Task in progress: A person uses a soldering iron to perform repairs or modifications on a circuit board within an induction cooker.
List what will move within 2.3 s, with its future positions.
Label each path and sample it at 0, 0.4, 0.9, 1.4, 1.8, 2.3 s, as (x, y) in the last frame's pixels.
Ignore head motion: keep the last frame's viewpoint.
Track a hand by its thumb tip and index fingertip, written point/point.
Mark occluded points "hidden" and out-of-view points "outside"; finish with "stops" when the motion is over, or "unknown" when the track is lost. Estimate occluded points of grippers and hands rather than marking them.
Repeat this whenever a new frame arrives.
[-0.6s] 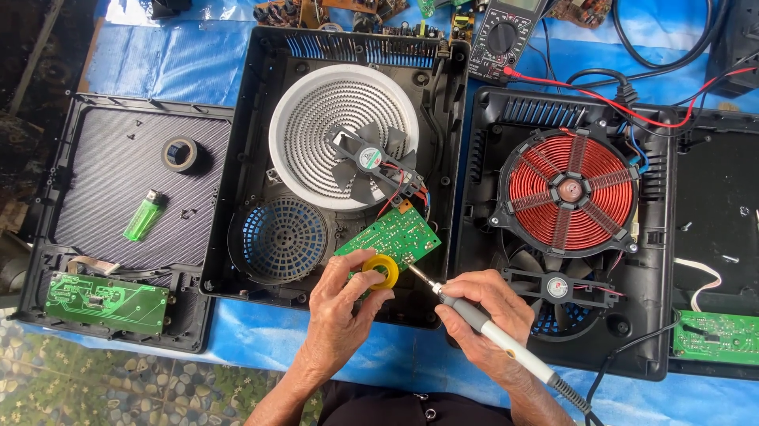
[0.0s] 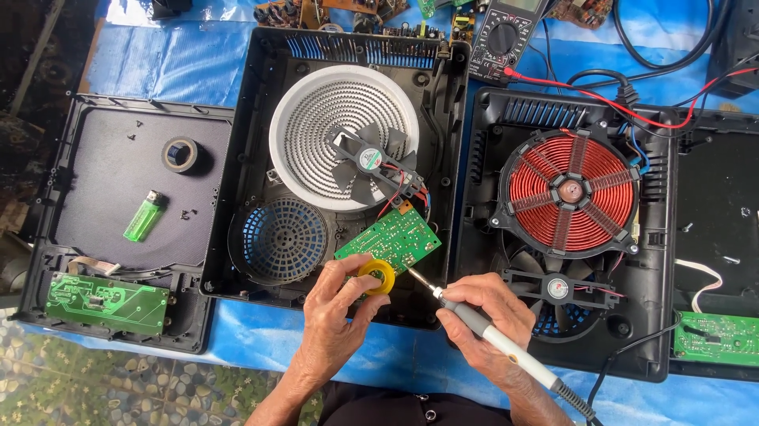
right hand: (438, 307)/(445, 296) (435, 309)/(444, 300) (431, 311)/(439, 299) (429, 314)/(436, 302) (426, 314)/(434, 301) (423, 315)/(432, 302)

